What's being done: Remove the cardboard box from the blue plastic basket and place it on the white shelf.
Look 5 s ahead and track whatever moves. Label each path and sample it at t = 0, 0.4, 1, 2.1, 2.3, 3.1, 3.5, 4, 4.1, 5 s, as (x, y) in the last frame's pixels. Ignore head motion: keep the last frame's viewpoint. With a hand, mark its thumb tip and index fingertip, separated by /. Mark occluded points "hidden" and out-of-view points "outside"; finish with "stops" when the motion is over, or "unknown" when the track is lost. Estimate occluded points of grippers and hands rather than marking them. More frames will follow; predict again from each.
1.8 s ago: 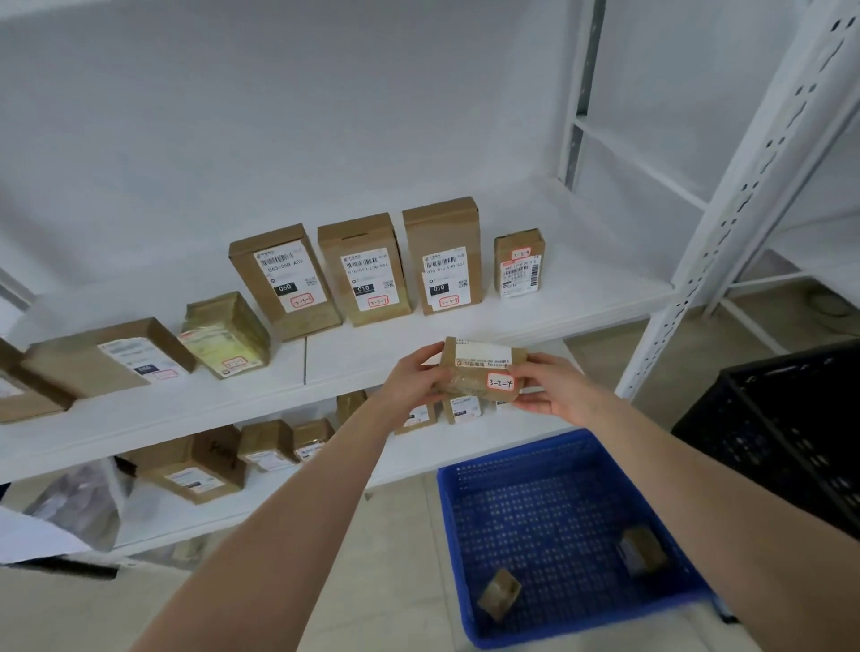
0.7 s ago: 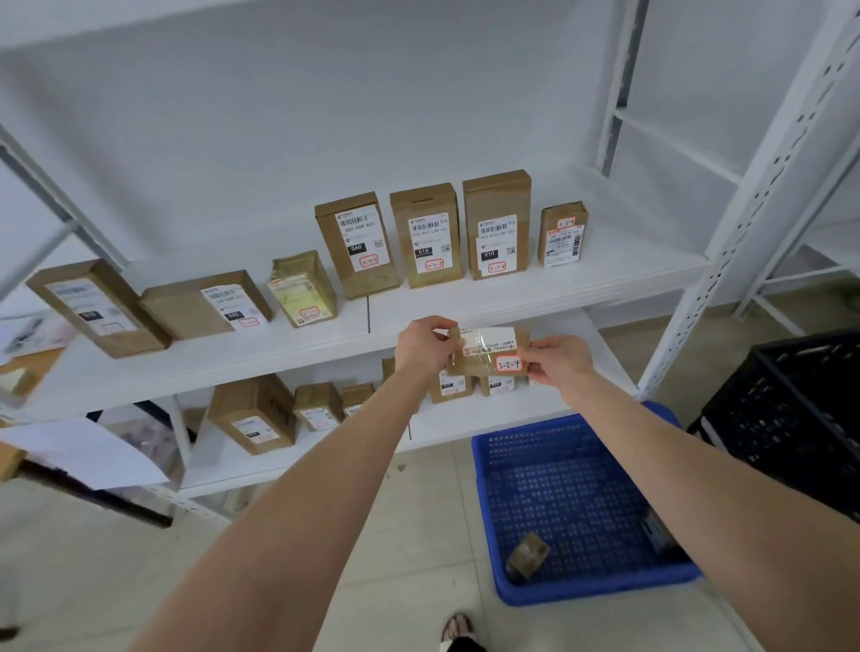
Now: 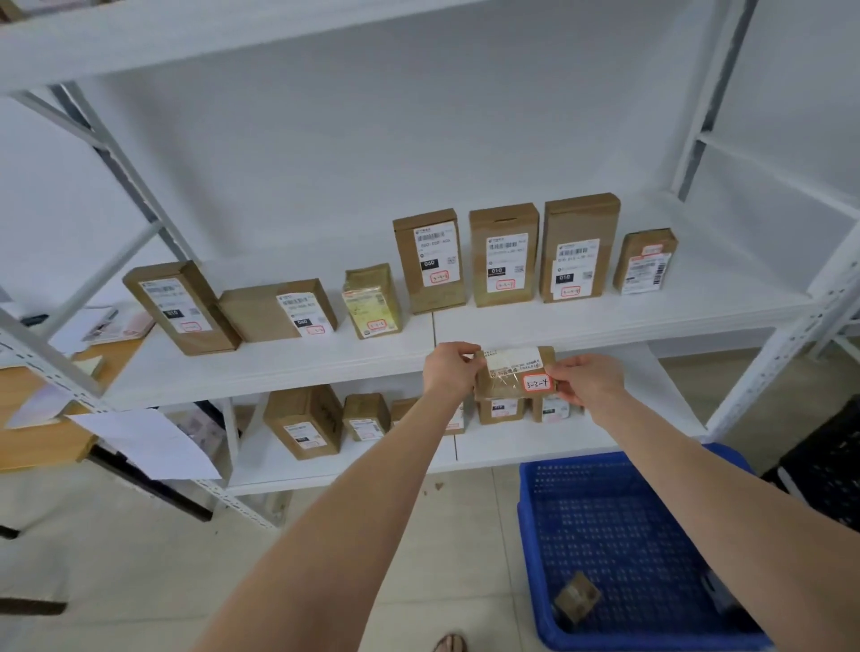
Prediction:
small cardboard box: (515, 372) (468, 352) (451, 339) (324, 347) (330, 341) (363, 340) (360, 337) (365, 337) (364, 336) (367, 323)
left hand: (481, 359)/(479, 348) (431, 338)/(432, 329) (406, 328)/(412, 321) (280, 332)/(283, 329) (285, 331)/(287, 324) (317, 340)/(325, 331) (316, 337)/(325, 328) (321, 336)/(330, 328) (320, 335)/(328, 324) (337, 334)/(355, 318)
right hand: (547, 371)/(553, 373) (491, 345)/(495, 346) (465, 329)/(471, 330) (333, 346)/(341, 340) (337, 341)/(346, 335) (364, 343)/(372, 342) (364, 339)/(373, 337) (374, 337)/(377, 340) (370, 338)/(381, 328) (371, 337)/(363, 315)

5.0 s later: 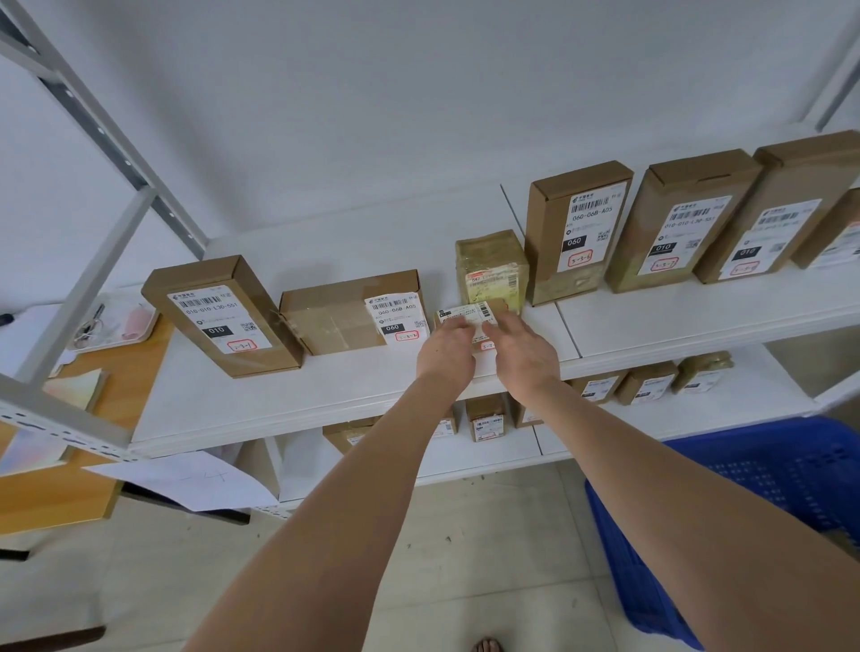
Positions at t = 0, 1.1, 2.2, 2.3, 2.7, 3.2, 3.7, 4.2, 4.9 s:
flat taped cardboard box: (680, 591) (680, 591) (680, 591) (680, 591) (680, 591) (687, 580) (761, 484) outside outside
left hand: (457, 348)/(472, 322) (660, 401)/(667, 363) (813, 497)/(793, 471) (784, 510)/(765, 487) (697, 567)/(682, 557) (687, 565)/(682, 564) (767, 491)/(738, 485) outside/(839, 337) outside
right hand: (503, 349)/(483, 317) (706, 424)/(712, 373) outside/(840, 460) (834, 515)/(804, 477) (718, 555)/(713, 539) (684, 546)/(689, 566) (813, 497)/(803, 499) outside outside

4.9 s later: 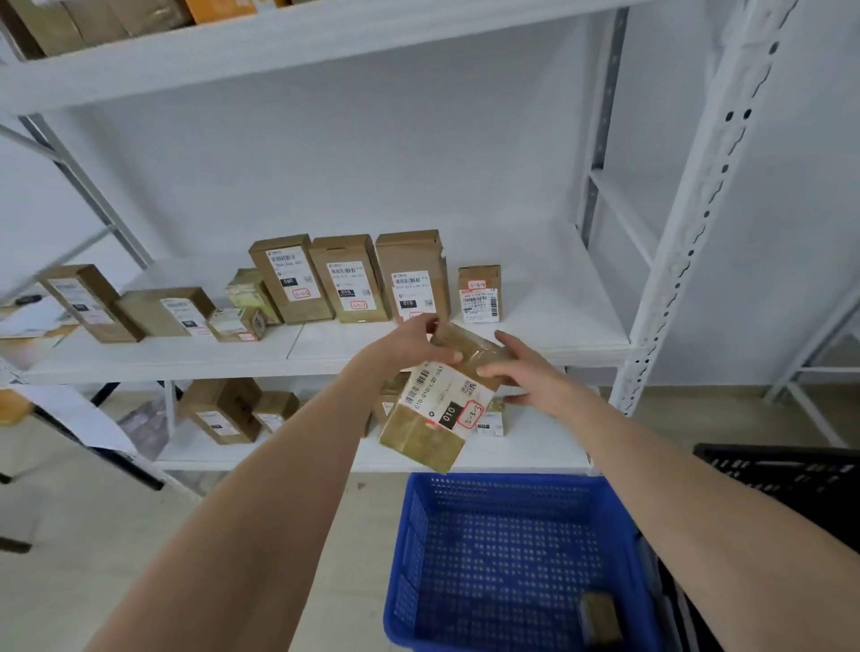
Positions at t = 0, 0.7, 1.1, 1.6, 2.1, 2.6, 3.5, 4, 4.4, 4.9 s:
flat taped cardboard box: (445, 395) (460, 368) (416, 385) (294, 400) (248, 368) (227, 339) (186, 340) (189, 339) (193, 332) (202, 327)
left hand: (462, 362)/(445, 324) (406, 367)/(396, 357) (363, 385)/(352, 367) (218, 399)/(219, 386) (166, 362)/(170, 348) (147, 302)/(154, 317) (102, 324)/(106, 331) (108, 332)/(111, 308) (123, 352)/(131, 316) (128, 345)/(141, 309)
right hand: (473, 374)/(492, 336) (503, 378)/(516, 374) (455, 390)/(461, 388) (310, 408)/(318, 407) (253, 373)/(265, 369) (228, 337)/(229, 339) (155, 337)/(160, 340) (149, 344)/(153, 307) (142, 356)/(140, 320) (151, 348)/(148, 313)

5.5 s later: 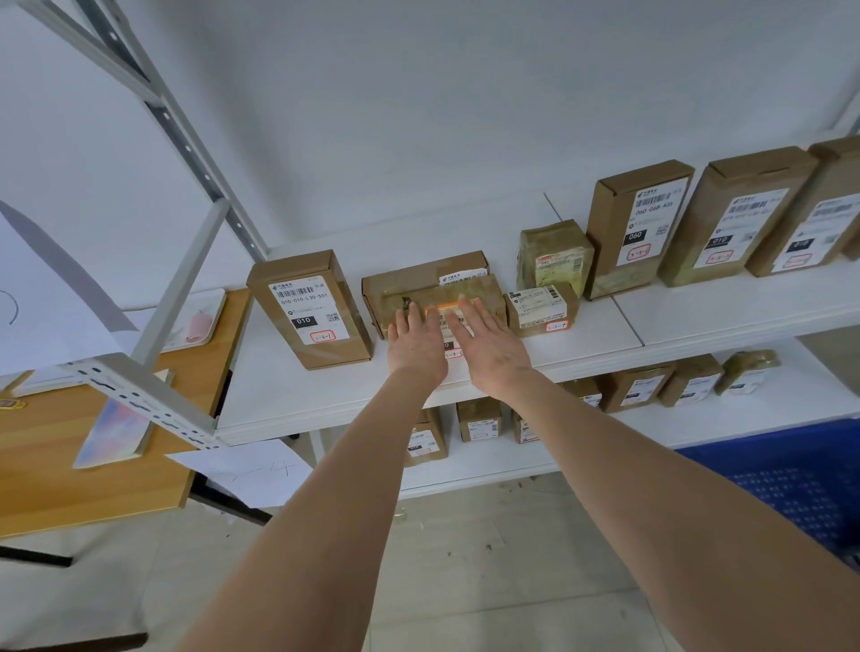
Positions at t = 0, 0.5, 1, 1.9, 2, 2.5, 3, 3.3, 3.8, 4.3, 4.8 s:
flat taped cardboard box: (443, 312) (450, 328) stops
thick cardboard box: hidden outside outside outside outside outside (832, 521) outside outside outside outside
left hand: (432, 352)/(428, 299) (620, 370)/(632, 312) outside outside outside (859, 557)/(837, 523) (837, 505)/(811, 485) outside/(842, 430) outside outside outside
right hand: (479, 351)/(450, 300) (651, 393)/(658, 321) outside outside outside outside outside outside outside outside outside

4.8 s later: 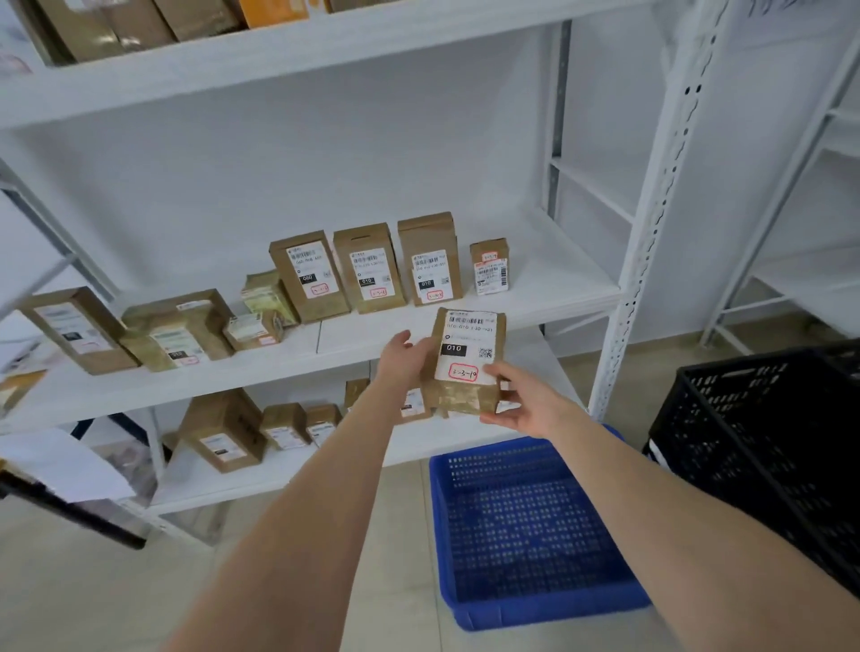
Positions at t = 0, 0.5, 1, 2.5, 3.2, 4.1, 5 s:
thick cardboard box: (465, 360) (457, 341) (484, 324) (565, 263) (572, 257) (557, 250) (557, 247)
left hand: (432, 337)/(406, 334) (431, 336)/(415, 296) (462, 314)/(445, 274) (553, 254)/(547, 235) (557, 247)/(559, 225) (548, 236)/(552, 219) (525, 291)/(518, 265)
right hand: (477, 372)/(481, 377) (474, 372)/(476, 370) (503, 357)/(503, 350) (590, 267)/(587, 260) (594, 249)/(599, 221) (566, 241)/(563, 219) (569, 284)/(549, 261)

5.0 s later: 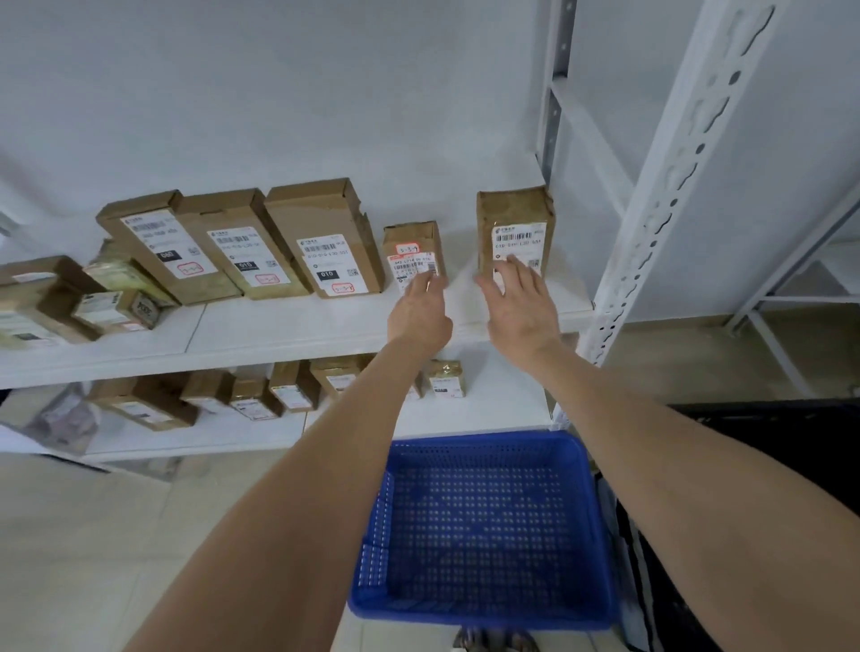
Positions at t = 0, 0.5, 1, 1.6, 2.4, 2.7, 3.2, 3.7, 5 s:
left hand: (436, 315)/(437, 272) (393, 474)/(394, 418) (41, 435)/(41, 362) outside outside outside outside outside outside
right hand: (502, 311)/(481, 271) (478, 478)/(462, 423) (147, 415)/(110, 348) outside outside outside outside outside outside

